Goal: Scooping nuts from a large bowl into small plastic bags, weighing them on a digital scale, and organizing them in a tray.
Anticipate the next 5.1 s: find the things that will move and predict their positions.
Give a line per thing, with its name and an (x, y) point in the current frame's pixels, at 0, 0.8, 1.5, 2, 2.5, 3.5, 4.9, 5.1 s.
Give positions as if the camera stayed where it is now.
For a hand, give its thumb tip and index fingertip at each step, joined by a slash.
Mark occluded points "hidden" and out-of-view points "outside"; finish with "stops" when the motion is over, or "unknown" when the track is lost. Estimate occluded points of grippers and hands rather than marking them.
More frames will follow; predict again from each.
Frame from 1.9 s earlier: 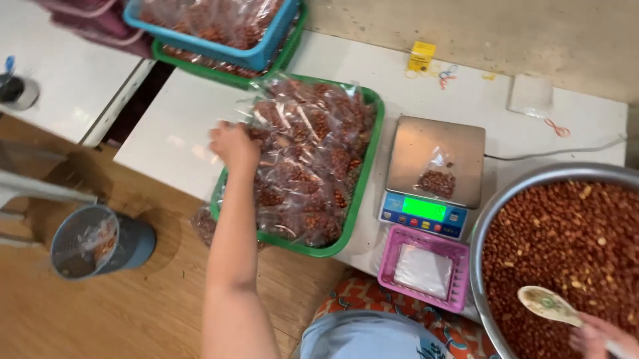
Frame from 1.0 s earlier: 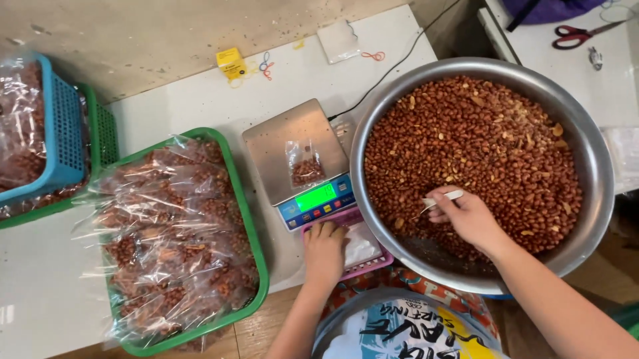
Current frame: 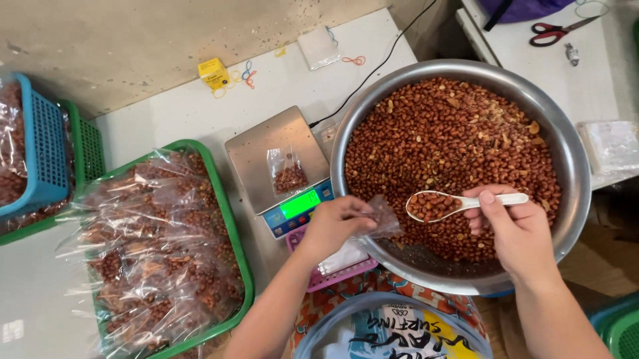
white plastic spoon: (454, 203) (475, 199) (525, 181) (445, 222) (442, 207) (412, 208) (449, 210) (488, 190)
small clear bag of nuts: (288, 175) (288, 175) (288, 175) (248, 157) (116, 268) hidden hidden hidden
small clear bag of nuts: (380, 217) (422, 217) (416, 207) (283, 184) stops
small clear bag of nuts: hidden hidden hidden hidden hidden hidden (411, 219) (348, 190)
left hand: (373, 224)/(372, 216) (415, 217)/(422, 206) (416, 204)/(418, 194) (242, 158)/(244, 147) (124, 271)/(107, 277) (333, 243)/(330, 240) (420, 226)/(421, 204) (347, 184)/(358, 190)
right hand: (484, 195)/(467, 198) (501, 193)/(486, 192) (549, 191)/(542, 181) (462, 220)/(459, 217) (455, 200)/(453, 193) (412, 202)/(408, 205) (458, 231)/(454, 224) (514, 203)/(507, 196)

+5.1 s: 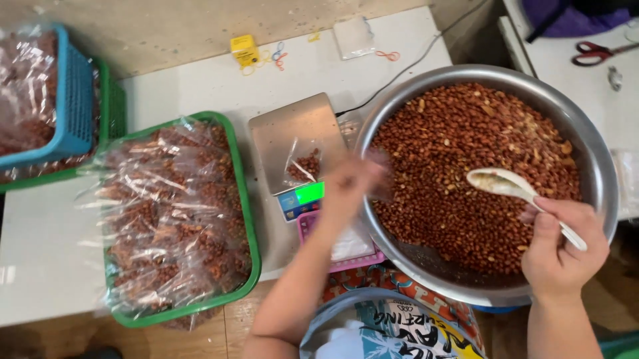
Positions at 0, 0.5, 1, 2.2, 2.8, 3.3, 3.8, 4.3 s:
white plastic spoon: (521, 193) (447, 224) (437, 224) (482, 238) (425, 206) (457, 215) (460, 213) (490, 197)
small clear bag of nuts: (304, 165) (212, 162) (136, 219) hidden hidden hidden hidden hidden
small clear bag of nuts: (374, 176) (317, 200) (317, 200) (304, 150) (308, 154) (308, 154) (308, 154) hidden
small clear bag of nuts: hidden hidden hidden hidden hidden (374, 214) (426, 220) (325, 157)
left hand: (377, 168)/(386, 176) (213, 167)/(219, 150) (157, 217)/(130, 205) (303, 157)/(296, 148) (351, 230)/(348, 228) (361, 219)/(361, 216) (422, 227)/(428, 212) (317, 149)/(310, 146)
right hand: (548, 210)/(540, 203) (460, 218)/(461, 218) (451, 218)/(451, 216) (491, 231)/(503, 236) (422, 197)/(422, 205) (483, 204)/(468, 208) (478, 213)/(466, 214) (509, 210)/(504, 201)

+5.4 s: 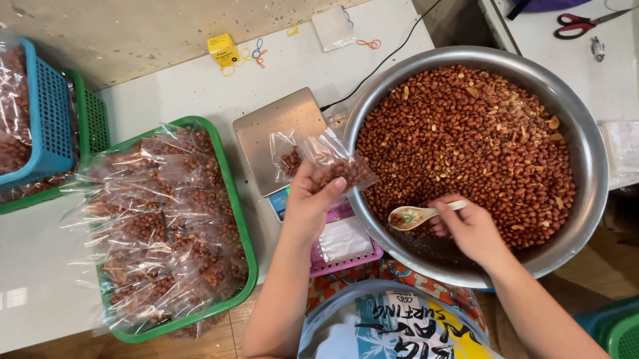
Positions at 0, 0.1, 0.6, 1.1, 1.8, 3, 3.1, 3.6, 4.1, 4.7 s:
white plastic spoon: (423, 214) (434, 209) (475, 199) (431, 210) (412, 215) (486, 188) (471, 196) (465, 196) (453, 200) (418, 210)
small clear bag of nuts: (341, 168) (352, 178) (423, 213) (284, 153) hidden hidden hidden (137, 202) (110, 229) hidden
small clear bag of nuts: (288, 159) (288, 159) (288, 159) (300, 154) (317, 148) (322, 162) (303, 156) (291, 155) stops
left hand: (343, 183)/(328, 155) (364, 204)/(344, 159) (431, 239)/(427, 194) (282, 140)/(280, 139) (299, 147)/(294, 137) (328, 148)/(335, 160) (298, 143)/(303, 146) (147, 203)/(139, 187) (134, 232)/(119, 216) (343, 233)/(339, 222)
right hand: (442, 203)/(435, 204) (458, 199)/(449, 200) (490, 226)/(483, 212) (441, 212)/(440, 206) (423, 209)/(418, 209) (504, 208)/(500, 202) (492, 213)/(486, 204) (472, 195)/(477, 189) (469, 195)/(469, 190) (415, 200)/(423, 206)

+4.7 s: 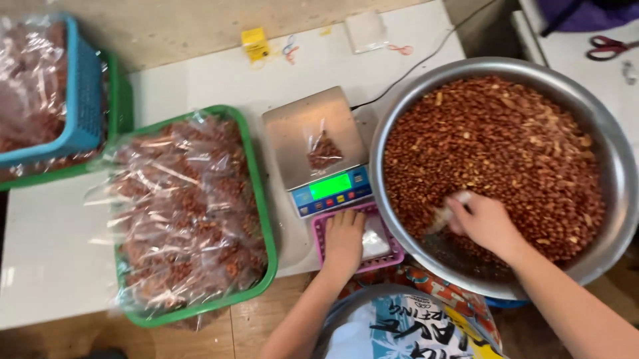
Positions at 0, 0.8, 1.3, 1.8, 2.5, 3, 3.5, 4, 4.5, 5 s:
white plastic spoon: (447, 213) (488, 203) (506, 207) (479, 205) (459, 221) (538, 200) (527, 194) (439, 223) (459, 223) (543, 212)
small clear bag of nuts: (323, 150) (323, 150) (323, 150) (323, 150) (406, 169) (453, 207) (361, 158) (329, 151) stops
small clear bag of nuts: hidden (413, 213) (459, 217) (312, 136) (318, 155) (318, 155) (318, 155) (299, 112) (405, 185) (453, 218)
left hand: (366, 232)/(363, 220) (412, 206)/(411, 208) (480, 221)/(481, 204) (322, 124)/(311, 128) (409, 177)/(384, 145) (452, 232)/(457, 193) (365, 142)/(373, 152) (295, 118)/(285, 109) (393, 182)/(394, 168) (457, 239)/(463, 200)
right hand: (446, 203)/(452, 210) (523, 196)/(505, 197) (515, 232)/(508, 219) (496, 213)/(492, 203) (475, 218)/(468, 217) (571, 204)/(560, 198) (545, 213)/(543, 207) (452, 227)/(443, 219) (480, 217)/(471, 217) (570, 230)/(562, 216)

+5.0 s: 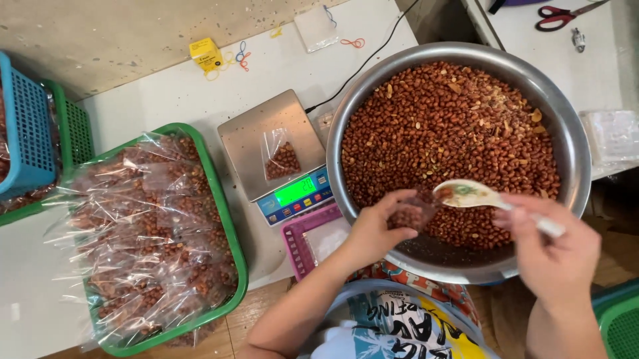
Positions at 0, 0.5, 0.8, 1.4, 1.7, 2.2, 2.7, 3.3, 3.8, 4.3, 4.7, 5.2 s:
white plastic spoon: (489, 199) (486, 192) (456, 210) (430, 229) (440, 235) (442, 239) (452, 246) (453, 231) (451, 223) (431, 208) (437, 210) (423, 209)
small clear bag of nuts: (281, 158) (281, 158) (281, 158) (390, 185) (420, 210) (422, 213) (428, 229) (288, 153) (283, 160) stops
small clear bag of nuts: (411, 212) (342, 173) (276, 146) (284, 164) (284, 164) (284, 164) (284, 164) (234, 162) (179, 161) (121, 249) (114, 254) hidden
left hand: (414, 234)/(417, 194) (329, 163)/(350, 167) (276, 141)/(276, 141) (390, 182)/(380, 172) (424, 215)/(432, 196) (424, 214)/(436, 193) (438, 216)/(445, 215) (280, 140)/(288, 142) (181, 186)/(185, 157) (136, 254)/(133, 245) (127, 262)/(125, 252) (157, 222)/(152, 221)
right hand: (516, 215)/(507, 202) (505, 216)/(500, 205) (471, 228)/(464, 216) (436, 224)/(436, 213) (443, 225)/(428, 207) (446, 232)/(430, 210) (458, 234)/(436, 204) (460, 226)/(454, 199) (454, 212)/(454, 191) (436, 207)/(435, 204) (441, 207)/(441, 204) (432, 208)/(431, 203)

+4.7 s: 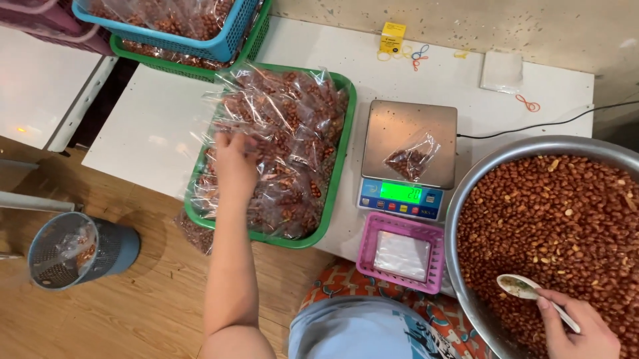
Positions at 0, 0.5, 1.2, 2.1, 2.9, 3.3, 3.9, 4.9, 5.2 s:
white plastic spoon: (532, 294) (520, 285) (516, 288) (545, 288) (596, 308) (585, 295) (511, 301) (546, 320) (542, 324)
small clear bag of nuts: (412, 160) (412, 160) (412, 160) (412, 160) (412, 160) (412, 160) (497, 168) (519, 275) (515, 276)
small clear bag of nuts: hidden hidden hidden (410, 221) (522, 293) (416, 147) (397, 166) stops
left hand: (249, 157)/(254, 149) (289, 143)/(287, 139) (410, 261)/(414, 243) (414, 209)/(414, 214) (553, 303)/(552, 279) (426, 144)/(427, 148) (477, 163)/(473, 157) (530, 288)/(542, 262) (526, 286)/(535, 255)
right hand: (540, 295)/(540, 292) (533, 289)/(532, 285) (517, 275)/(523, 301) (575, 292)/(556, 286) (594, 329)/(596, 316) (600, 318)/(595, 309) (518, 301)/(517, 298) (549, 305)/(545, 293) (546, 308)/(543, 297)

